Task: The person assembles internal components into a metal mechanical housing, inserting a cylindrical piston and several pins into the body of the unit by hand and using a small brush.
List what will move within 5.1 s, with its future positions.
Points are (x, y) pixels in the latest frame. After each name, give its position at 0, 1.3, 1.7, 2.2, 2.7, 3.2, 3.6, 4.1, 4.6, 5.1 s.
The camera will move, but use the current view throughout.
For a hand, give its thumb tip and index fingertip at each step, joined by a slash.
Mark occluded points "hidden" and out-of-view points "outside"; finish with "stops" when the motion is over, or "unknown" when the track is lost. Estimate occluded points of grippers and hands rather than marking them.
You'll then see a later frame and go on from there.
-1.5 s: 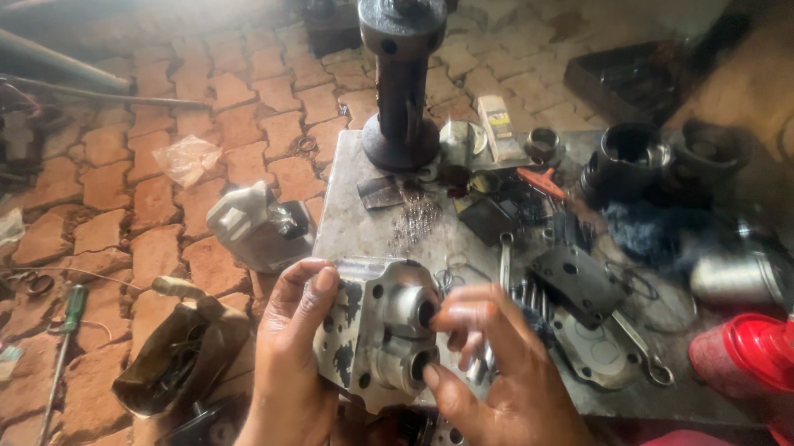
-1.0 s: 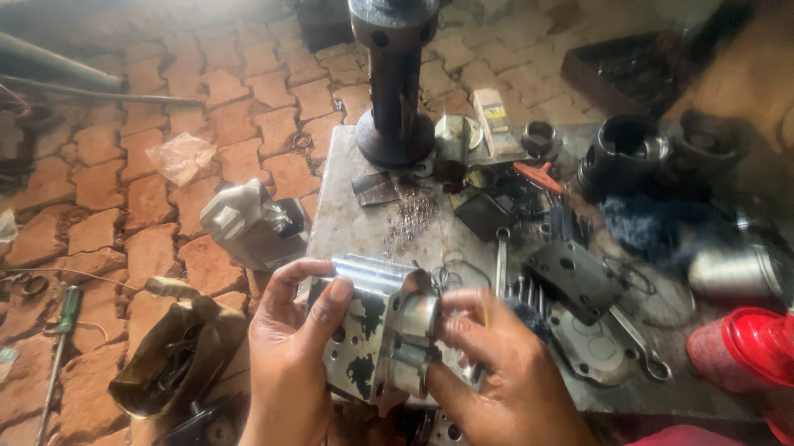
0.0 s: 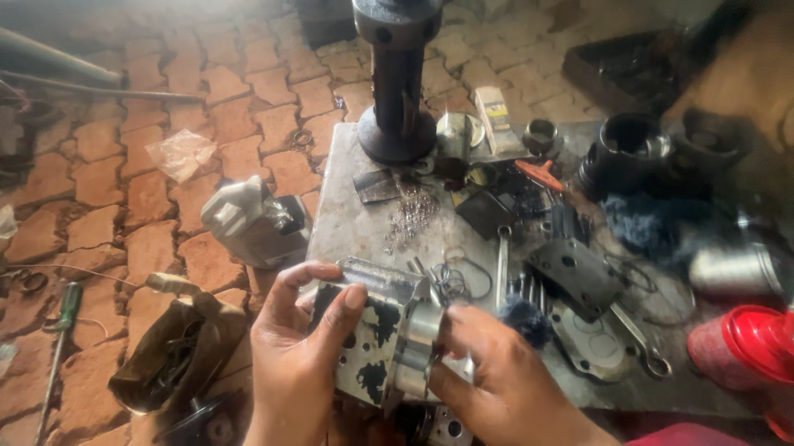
metal pump housing with chipped paint: (365, 337) (374, 328) (378, 323) (378, 322) (382, 323) (374, 318) (376, 319) (376, 319) (358, 306) (365, 307)
silver cylindrical bushing: (424, 325) (429, 313) (428, 305) (434, 307) (438, 309) (419, 298) (425, 298) (427, 299) (402, 282) (414, 282)
silver cylindrical bushing: (412, 370) (418, 360) (425, 355) (425, 354) (430, 357) (422, 351) (423, 349) (424, 349) (405, 331) (414, 332)
left hand: (354, 297)/(339, 275) (362, 287)/(349, 268) (355, 272)/(350, 257) (367, 278)/(356, 263) (369, 279)/(357, 263) (345, 270)/(338, 260) (350, 271)/(343, 258) (355, 273)/(345, 259) (323, 262)/(319, 253) (331, 262)/(327, 254)
right hand: (427, 369)/(409, 337) (428, 364)/(407, 331) (447, 355)/(438, 315) (444, 349)/(447, 326) (457, 354)/(463, 342) (451, 351)/(439, 320) (452, 352)/(465, 349) (449, 352)/(461, 350) (424, 353)/(429, 329) (414, 368)/(416, 343)

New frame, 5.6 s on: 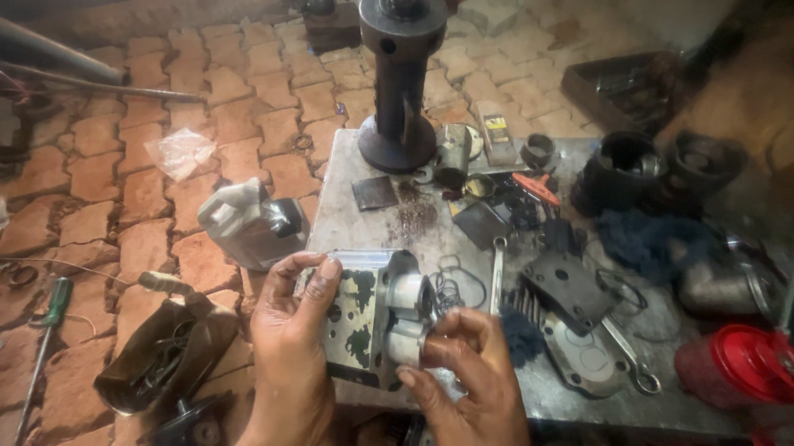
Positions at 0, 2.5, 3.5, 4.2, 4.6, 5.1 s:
metal pump housing with chipped paint: (360, 317) (418, 283) (442, 328) (443, 333) (444, 330) (442, 326)
silver cylindrical bushing: (409, 292) (474, 268) (497, 317) stops
silver cylindrical bushing: (407, 343) (498, 299) (530, 351) (505, 367) (502, 374) (510, 368)
left hand: (327, 269)/(324, 262) (390, 261)/(386, 256) (413, 291)/(406, 285) (416, 288)/(411, 284) (416, 284)/(409, 284) (414, 285)/(407, 278)
right hand: (403, 375)/(408, 353) (488, 299)/(485, 275) (496, 337)/(527, 330) (526, 351)/(535, 343) (540, 353)/(531, 332) (521, 360)/(527, 345)

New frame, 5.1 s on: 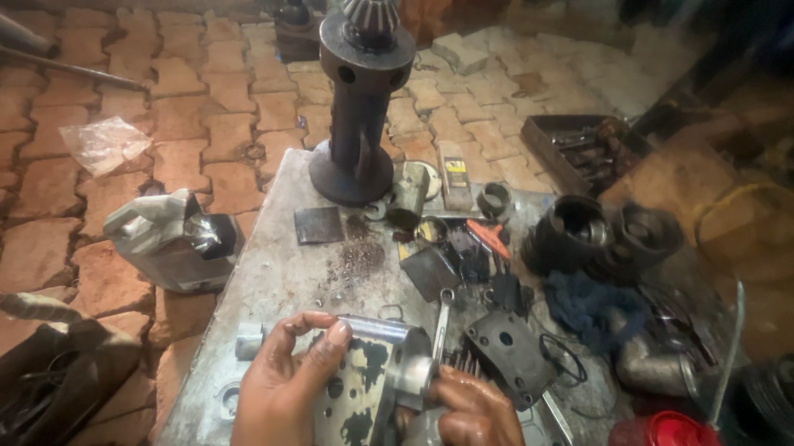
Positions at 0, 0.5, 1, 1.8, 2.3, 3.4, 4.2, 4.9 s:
metal pump housing with chipped paint: (362, 382) (367, 375) (356, 372) (343, 369) (340, 370) (332, 375) (327, 375) (322, 374)
silver cylindrical bushing: (416, 374) (407, 360) (401, 355) (401, 354) (400, 356) (390, 363) (385, 360) (379, 357)
silver cylindrical bushing: (429, 429) (499, 395) (455, 415) (425, 425) (409, 422) (378, 417) (376, 411) (365, 409)
left hand: (338, 335)/(332, 324) (313, 317)/(332, 313) (307, 317)/(321, 309) (301, 311)/(310, 302) (301, 314)/(306, 300) (307, 321)/(303, 305) (297, 317)/(295, 300) (286, 315)/(285, 300)
right hand: (441, 421)/(449, 404) (475, 400)/(481, 370) (433, 416)/(441, 381) (458, 412)/(453, 397) (449, 420)/(441, 408) (367, 445)/(399, 420) (369, 445)/(397, 414) outside/(391, 409)

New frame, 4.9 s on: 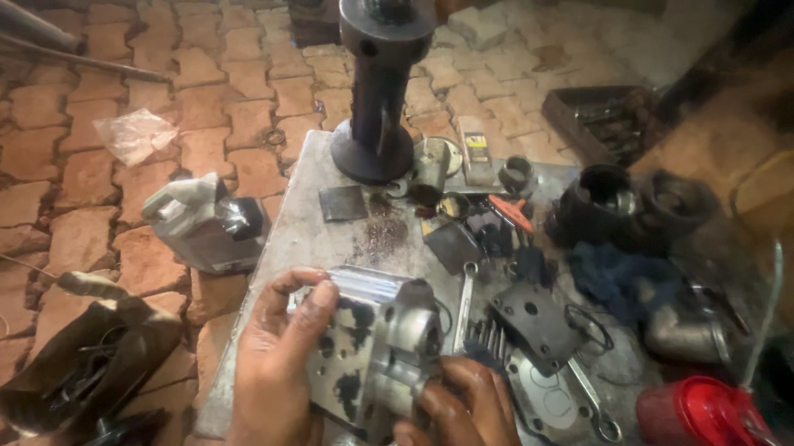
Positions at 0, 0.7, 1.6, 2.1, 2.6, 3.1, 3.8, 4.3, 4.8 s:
metal pump housing with chipped paint: (360, 349) (374, 358) (387, 362) (379, 361) (387, 362) (413, 350) (414, 356) (404, 351) (416, 347)
silver cylindrical bushing: (416, 332) (428, 348) (441, 357) (435, 361) (424, 357) (436, 346) (426, 346) (405, 330) (402, 332)
silver cylindrical bushing: (401, 384) (409, 406) (420, 412) (411, 412) (403, 412) (425, 401) (422, 403) (404, 382) (394, 377)
left hand: (323, 291)/(320, 278) (334, 298)/(337, 283) (357, 309)/(355, 290) (342, 302)/(345, 287) (331, 303)/(336, 285) (421, 394)/(372, 280) (416, 410)/(375, 288) (391, 381)/(378, 287) (428, 378)/(376, 318)
right hand: (404, 420)/(427, 384) (437, 373)/(443, 335) (431, 385)/(431, 337) (425, 381)/(428, 333) (428, 376)/(434, 325) (451, 377)/(462, 316) (445, 378)/(456, 311) (438, 363)/(451, 295) (448, 356)/(481, 303)

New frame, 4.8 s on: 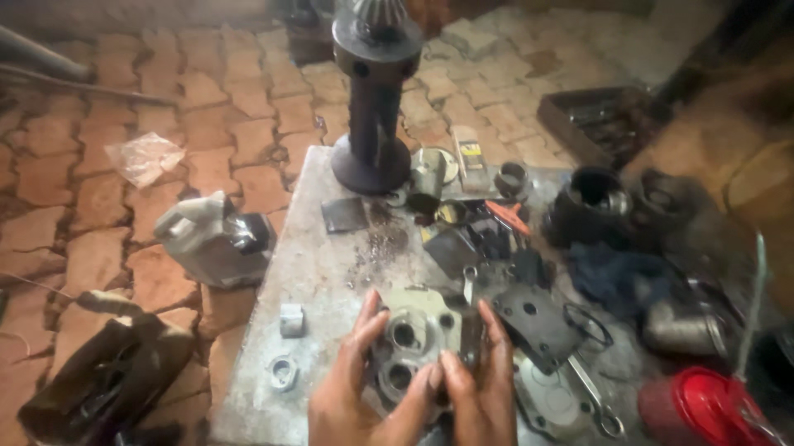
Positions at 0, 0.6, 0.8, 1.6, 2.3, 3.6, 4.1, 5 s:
metal pump housing with chipped paint: (419, 347) (417, 359) (418, 361) (430, 369) (409, 380) (410, 381) (418, 381) (410, 373)
silver cylindrical bushing: (406, 333) (419, 345) (416, 347) (443, 357) (406, 389) (407, 388) (421, 375) (413, 367)
silver cylindrical bushing: (399, 377) (401, 389) (399, 391) (430, 404) (400, 439) (398, 435) (416, 424) (410, 416)
left hand: (431, 374)/(380, 320) (443, 379)/(391, 365) (436, 377)/(390, 364) (419, 406)/(400, 335) (400, 430)/(388, 318) (401, 431)/(386, 314) (403, 431)/(393, 318) (402, 419)/(376, 310)
right hand: (450, 355)/(482, 303) (477, 334)/(456, 314) (469, 341)/(461, 316) (495, 327)/(470, 298) (459, 357)/(441, 315) (460, 355)/(446, 307) (472, 330)/(441, 311) (433, 414)/(439, 310)

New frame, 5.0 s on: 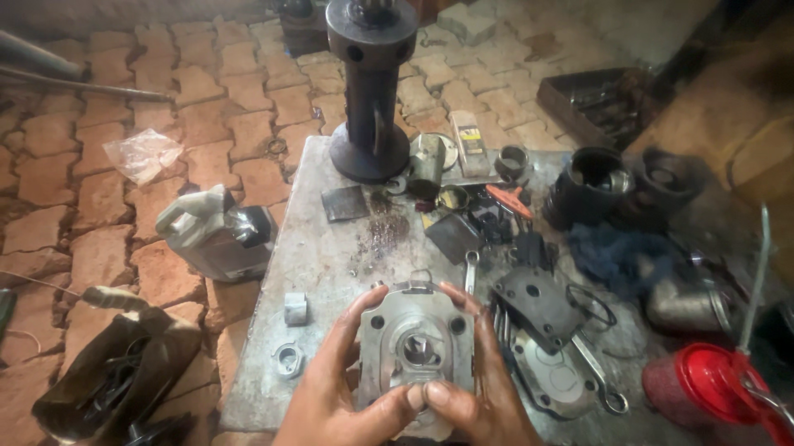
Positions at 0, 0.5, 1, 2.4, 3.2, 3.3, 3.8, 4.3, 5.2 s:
metal pump housing with chipped paint: (417, 353) (417, 353) (417, 351) (406, 340) (410, 344) (410, 346) (411, 345) (416, 349) (409, 349)
silver cylindrical bushing: (419, 347) (434, 345) (429, 345) (415, 330) (419, 346) (416, 355) (418, 358) (422, 368) (415, 350)
silver cylindrical bushing: (418, 394) (434, 397) (430, 400) (416, 379) (418, 387) (416, 397) (418, 399) (428, 417) (412, 392)
left hand: (410, 396)/(381, 293) (422, 386)/(389, 292) (420, 371)/(386, 294) (406, 377)/(368, 288) (408, 353)/(371, 283) (409, 353)/(370, 285) (412, 362)/(369, 287) (426, 382)/(377, 290) (408, 349)/(378, 286)
right hand: (440, 390)/(443, 291) (459, 348)/(439, 296) (452, 341)/(438, 293) (439, 364)/(439, 283) (443, 333)/(431, 293) (442, 336)/(434, 297) (436, 348)/(433, 297) (444, 358)/(435, 292) (427, 351)/(429, 290)

